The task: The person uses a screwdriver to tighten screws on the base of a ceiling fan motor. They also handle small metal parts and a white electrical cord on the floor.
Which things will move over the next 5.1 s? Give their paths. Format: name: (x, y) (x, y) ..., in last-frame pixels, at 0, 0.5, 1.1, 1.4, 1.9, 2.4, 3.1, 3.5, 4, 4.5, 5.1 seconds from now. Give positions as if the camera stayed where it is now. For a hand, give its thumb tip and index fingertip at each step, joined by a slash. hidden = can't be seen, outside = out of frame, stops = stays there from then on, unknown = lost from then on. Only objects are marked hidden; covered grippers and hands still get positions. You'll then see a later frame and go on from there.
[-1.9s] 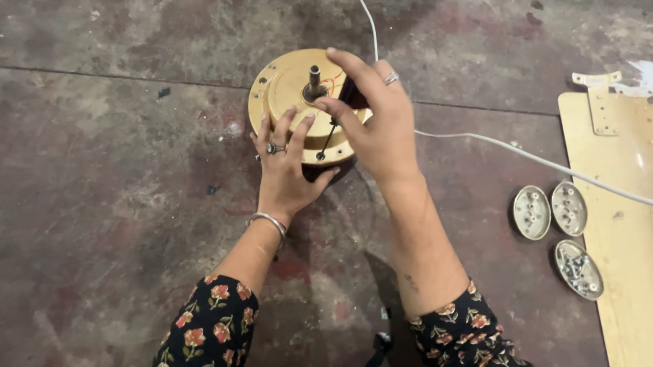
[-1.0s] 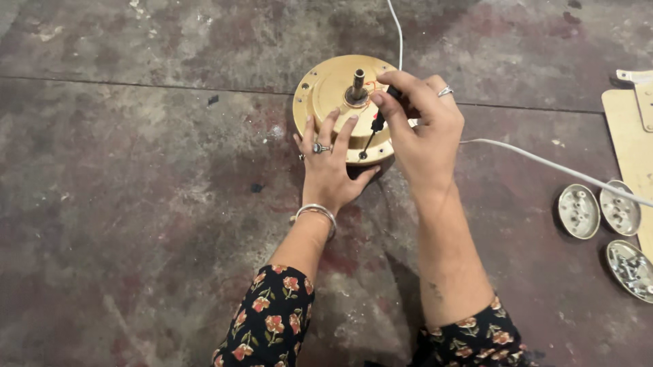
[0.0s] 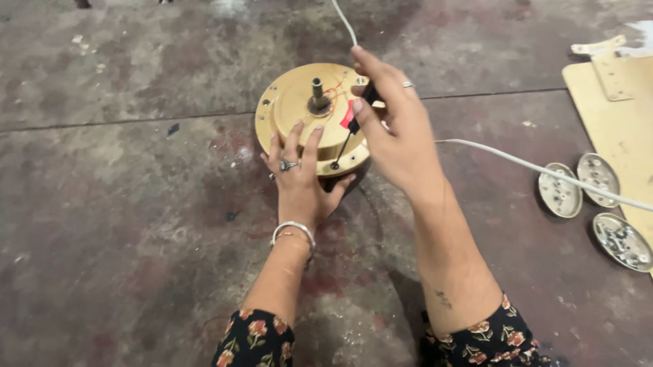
black and red screwdriver: (356, 121) (346, 142) (348, 131) (343, 130) (345, 130) (334, 135) (347, 129) (343, 127) (349, 111) (344, 122) (344, 119)
left hand: (351, 183)/(320, 129) (356, 182)/(324, 129) (354, 176)/(321, 129) (355, 180)/(322, 130) (356, 179)/(324, 130) (354, 178)/(325, 129) (351, 175)/(326, 133) (356, 165)/(333, 130) (348, 125)/(333, 103) (349, 141)/(340, 100) (347, 131)/(342, 105)
right hand: (359, 102)/(355, 51) (340, 112)/(334, 87) (339, 107)/(344, 71) (340, 116)/(341, 69) (332, 120)/(334, 83) (319, 129)/(311, 91) (340, 108)/(343, 63) (324, 118)/(327, 86) (329, 111)/(337, 67) (335, 115)/(340, 76) (335, 119)/(345, 91)

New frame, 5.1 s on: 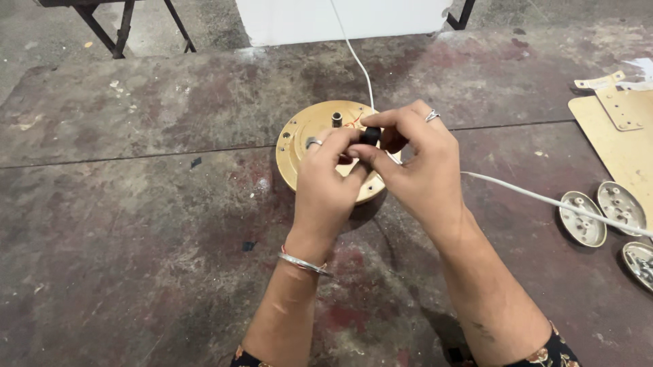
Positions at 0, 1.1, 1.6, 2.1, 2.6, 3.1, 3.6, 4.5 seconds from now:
left hand: (367, 159)/(363, 133) (363, 154)/(358, 130) (364, 156)/(362, 138) (361, 164)/(360, 146) (359, 159)/(351, 120) (353, 158)/(358, 142) (357, 161)/(360, 140) (374, 160)/(362, 131)
right hand: (357, 146)/(367, 119) (353, 146)/(367, 111) (352, 143)/(372, 115) (349, 152)/(364, 117) (352, 146)/(359, 110) (350, 147)/(350, 115) (350, 153)/(352, 117) (351, 142)/(370, 117)

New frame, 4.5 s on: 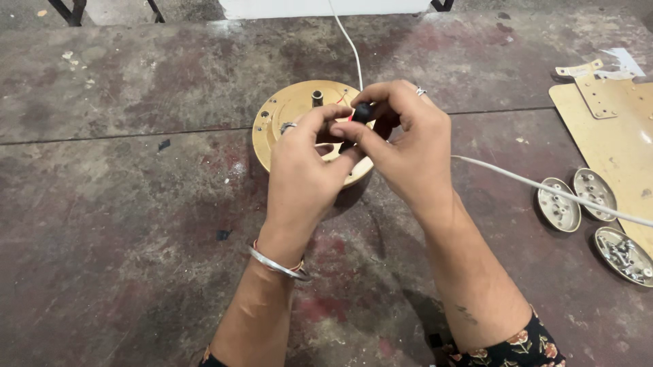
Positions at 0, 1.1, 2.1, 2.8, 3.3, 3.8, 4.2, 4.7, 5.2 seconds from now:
black and red screwdriver: (354, 126) (347, 127) (350, 136) (339, 128) (347, 123) (354, 128) (350, 134) (347, 126) (352, 141)
left hand: (360, 145)/(348, 114) (345, 140)/(321, 106) (361, 153)/(350, 115) (338, 130)/(336, 101) (347, 139)/(340, 108) (348, 144)/(347, 120) (352, 157)/(349, 118) (344, 146)/(335, 117) (360, 174)/(337, 91)
right hand: (337, 125)/(357, 99) (335, 133)/(348, 99) (340, 121)/(354, 89) (344, 130)/(351, 89) (340, 131)/(355, 91) (333, 138)/(355, 98) (330, 131)/(353, 104) (331, 130)/(342, 102) (341, 129)/(345, 102)

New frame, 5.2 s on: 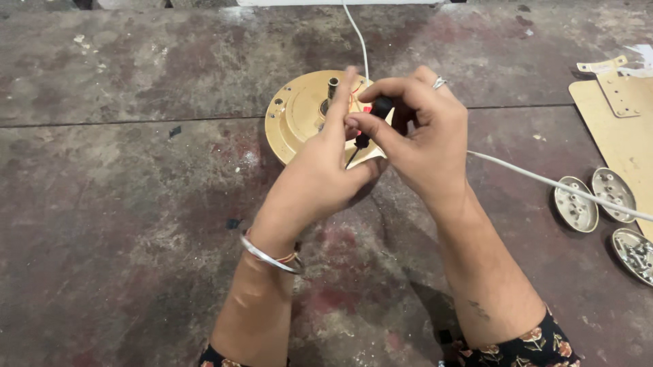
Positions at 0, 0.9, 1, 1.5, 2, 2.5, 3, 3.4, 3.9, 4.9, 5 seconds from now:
black and red screwdriver: (367, 131) (368, 130) (368, 132) (367, 129) (362, 120) (360, 116) (362, 117) (370, 116) (368, 114) (363, 121) (361, 122)
left hand: (375, 164)/(354, 78) (365, 150)/(369, 96) (376, 152)/(370, 110) (377, 147)/(369, 105) (354, 125)/(342, 97) (362, 131)/(358, 103) (355, 126)/(337, 94) (366, 136)/(361, 113) (368, 138)/(364, 115) (364, 132)/(343, 112) (361, 135)/(342, 115)
right hand: (357, 118)/(363, 90) (354, 117)/(362, 88) (352, 117)/(363, 89) (357, 112)/(371, 88) (366, 118)/(360, 87) (357, 118)/(353, 96) (359, 114)/(363, 86) (353, 120)/(385, 98) (352, 115)/(370, 87) (367, 124)/(346, 87) (367, 130)/(347, 87)

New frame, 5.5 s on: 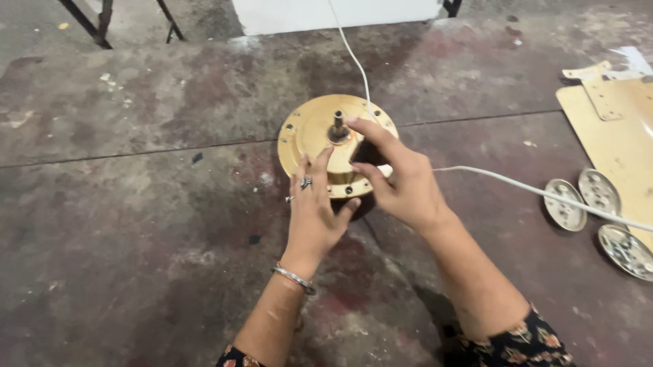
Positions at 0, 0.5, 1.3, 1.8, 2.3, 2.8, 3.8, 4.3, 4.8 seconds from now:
black and red screwdriver: (359, 160) (359, 169) (371, 162) (371, 165) (375, 159) (371, 162) (369, 165) stops
left hand: (360, 201)/(329, 147) (372, 199)/(336, 163) stops
right hand: (364, 165)/(354, 119) (359, 155)/(354, 128) (375, 142)/(374, 117) (375, 141)/(370, 123) (386, 135)/(375, 118) (380, 138)/(371, 123) (378, 143)/(375, 124) (373, 143)/(368, 130) (369, 146)/(366, 132)

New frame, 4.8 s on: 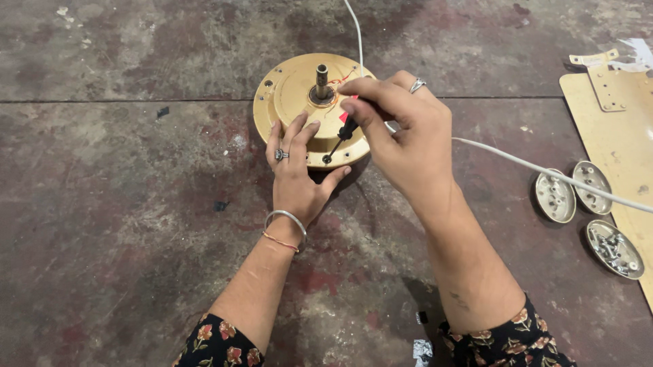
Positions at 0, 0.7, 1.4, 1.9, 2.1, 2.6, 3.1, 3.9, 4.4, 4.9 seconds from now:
black and red screwdriver: (348, 127) (340, 130) (346, 125) (345, 126) (339, 131) (350, 119) (350, 118) (347, 126) (347, 122) (353, 115)
left hand: (347, 174)/(315, 125) (348, 175)/(316, 127) (348, 173)/(316, 124) (348, 174)/(315, 125) (348, 172)/(315, 125) (349, 173)/(315, 125) (346, 174)/(315, 124) (353, 169)/(304, 117) (349, 171)/(296, 112) (355, 171)/(298, 114)
right hand: (350, 100)/(347, 82) (344, 109)/(336, 79) (353, 100)/(346, 71) (351, 107)/(334, 78) (335, 108)/(329, 82) (342, 101)/(341, 65) (347, 105)/(342, 64) (338, 101)/(336, 80) (333, 112)/(329, 81) (353, 106)/(352, 63)

